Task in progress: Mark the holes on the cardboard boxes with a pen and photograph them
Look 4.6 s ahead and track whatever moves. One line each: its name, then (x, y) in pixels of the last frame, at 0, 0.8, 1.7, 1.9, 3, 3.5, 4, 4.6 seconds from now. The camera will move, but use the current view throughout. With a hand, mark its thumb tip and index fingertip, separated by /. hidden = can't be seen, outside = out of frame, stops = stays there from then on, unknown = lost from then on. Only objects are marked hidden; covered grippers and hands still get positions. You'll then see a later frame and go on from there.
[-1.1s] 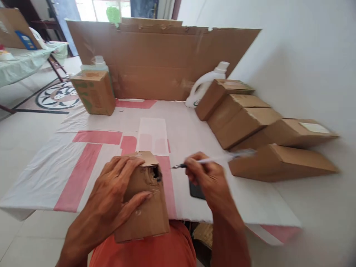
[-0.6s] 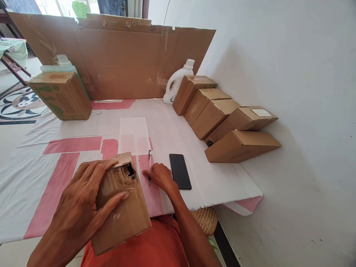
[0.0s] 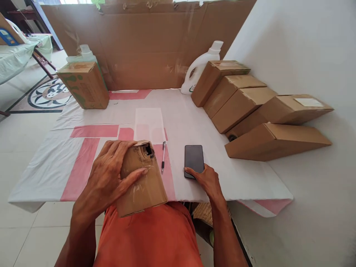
black smartphone: (194, 161) (138, 204) (195, 170) (193, 159) (193, 164) stops
cardboard box with torn corner: (140, 180) (128, 184) (139, 180) (137, 170) (136, 151) (122, 140) (120, 124) (85, 110)
left hand: (143, 167)/(137, 145) (140, 172)/(142, 152) (141, 167)/(138, 147) (140, 156)/(135, 138) (111, 152)/(122, 142) (87, 156)/(105, 146) (122, 143)/(102, 133) (76, 114)/(73, 110)
right hand: (185, 168)/(194, 169) (188, 195)/(138, 212) (214, 162)/(179, 167) (202, 152)/(191, 159) (144, 167)/(143, 161) (134, 128)/(134, 116) (126, 114)/(126, 111) (89, 117)/(93, 109)

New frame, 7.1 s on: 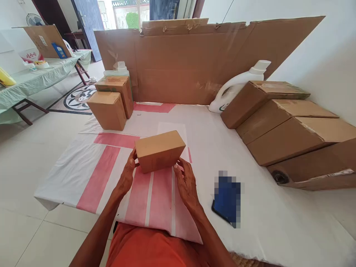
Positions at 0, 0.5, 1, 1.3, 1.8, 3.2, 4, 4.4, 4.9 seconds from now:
clear pen with black grip: (188, 173) (188, 173) (188, 173) (188, 173) (188, 173) hidden (192, 201) (184, 202) (198, 205)
flat cardboard box with printed text: (160, 151) (152, 160) (149, 163) (159, 162) (154, 164) (155, 217) (165, 224) (168, 226) (170, 221)
left hand: (134, 157)/(142, 147) (132, 161)/(141, 158) (135, 178)/(136, 168) (141, 183)/(140, 171) (139, 168)/(134, 154) (142, 191)/(139, 178) (157, 208)/(152, 177) (158, 212)/(155, 179) (158, 210)/(152, 178)
right hand: (176, 165)/(176, 156) (178, 173)/(174, 169) (170, 186)/(171, 171) (186, 173)/(188, 156) (174, 157)/(172, 145) (180, 179)/(183, 172) (179, 192)/(174, 189) (167, 195)/(164, 192) (174, 199)/(172, 202)

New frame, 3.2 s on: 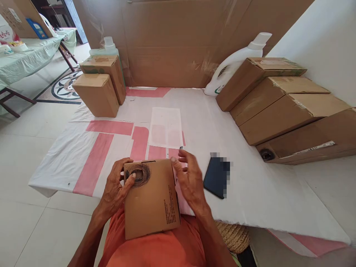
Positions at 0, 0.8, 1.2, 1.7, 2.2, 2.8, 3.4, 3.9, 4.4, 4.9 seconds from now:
clear pen with black grip: hidden (176, 177) (163, 179) (173, 181) (172, 164) (188, 156) (179, 158) stops
black smartphone: (216, 177) (216, 177) (216, 177) (216, 177) (216, 177) (216, 177) (217, 172) (226, 179) (156, 200) (158, 195)
flat cardboard box with printed text: (151, 198) (157, 203) (155, 204) (157, 201) (158, 199) (159, 197) (165, 200) (164, 197) (181, 188) (180, 189)
left hand: (135, 173)/(133, 162) (150, 188)/(144, 160) (151, 191)/(148, 161) (151, 189)/(145, 160) (150, 188)/(144, 160) (151, 178)/(141, 157) (157, 179)/(145, 153) (156, 180)/(145, 154) (156, 185)/(146, 156) (155, 183)/(145, 156)
right hand: (172, 159)/(175, 154) (169, 170)/(165, 167) (158, 174)/(156, 172) (165, 177)/(164, 181) (173, 155)/(171, 156) (182, 162)/(184, 165) (206, 176)/(220, 178) (221, 188)/(210, 181) (172, 191)/(144, 204) (169, 187)/(146, 193)

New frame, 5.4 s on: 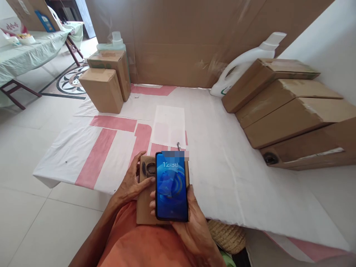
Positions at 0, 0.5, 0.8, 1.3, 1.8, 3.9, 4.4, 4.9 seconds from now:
black smartphone: (171, 186) (212, 175) (211, 176) stops
flat cardboard box with printed text: (147, 194) (163, 189) (162, 187) (162, 184) (151, 164) (98, 108) stops
tall cardboard box with white label: (311, 149) (311, 149) (311, 149) (311, 149) (311, 149) (311, 149) outside (149, 132)
left hand: (155, 177)/(146, 152) (151, 174)/(140, 152) (148, 172)/(138, 153) (133, 178)/(128, 160) (120, 178)/(123, 155) (294, 153)/(270, 138) unknown
right hand: (189, 183)/(159, 187) (223, 170)/(215, 184) (219, 175)/(216, 178) (197, 199)/(198, 181) (172, 173)/(170, 168) unknown

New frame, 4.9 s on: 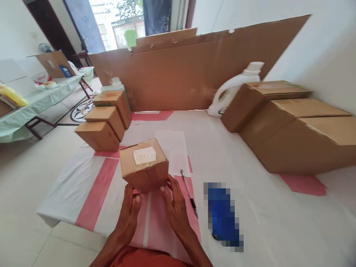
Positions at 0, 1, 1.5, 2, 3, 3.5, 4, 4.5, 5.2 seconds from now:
clear pen with black grip: (189, 194) (189, 194) (189, 194) (189, 194) (189, 194) (223, 186) (209, 234) (218, 227) (178, 185)
tall cardboard box with white label: (145, 166) (156, 171) (171, 178) (161, 219) (154, 235) (165, 236) (170, 237) (170, 236) (155, 230)
left hand: (136, 193)/(140, 183) (138, 199)/(137, 180) (159, 201)/(151, 178) (161, 204)/(151, 170) (150, 197)/(154, 184) (157, 221)/(152, 179) (160, 223)/(154, 182) (159, 219)/(153, 180) (151, 212)/(145, 177)
right hand: (161, 186)/(163, 172) (169, 198)/(171, 180) (184, 160)/(177, 173) (172, 159)/(163, 165) (179, 188)/(173, 172) (197, 187)/(198, 193) (164, 210)/(163, 208) (172, 206)/(172, 214) (177, 191)/(180, 195)

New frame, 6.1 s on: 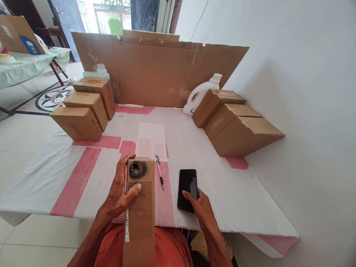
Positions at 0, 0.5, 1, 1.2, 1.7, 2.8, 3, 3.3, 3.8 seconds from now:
black smartphone: (188, 190) (166, 205) (145, 204) (145, 204) (179, 181) (184, 181) stops
tall cardboard box with white label: (140, 211) (136, 215) (126, 228) (126, 229) (134, 210) (129, 196) (125, 186) (116, 164) (80, 143)
left hand: (140, 183)/(135, 157) (143, 185)/(137, 158) (139, 185)/(135, 156) (139, 182)/(134, 155) (130, 177)/(125, 156) (111, 187)/(110, 166) (116, 192)/(114, 167) (110, 173)/(102, 163) (83, 161)/(77, 155)
right hand: (184, 189)/(185, 188) (173, 199)/(152, 195) (173, 187)/(134, 204) (173, 188)/(133, 205) (185, 173)/(182, 186) (141, 233)/(141, 191) (139, 200)/(135, 178) (136, 159)/(127, 146) (90, 162)/(93, 143)

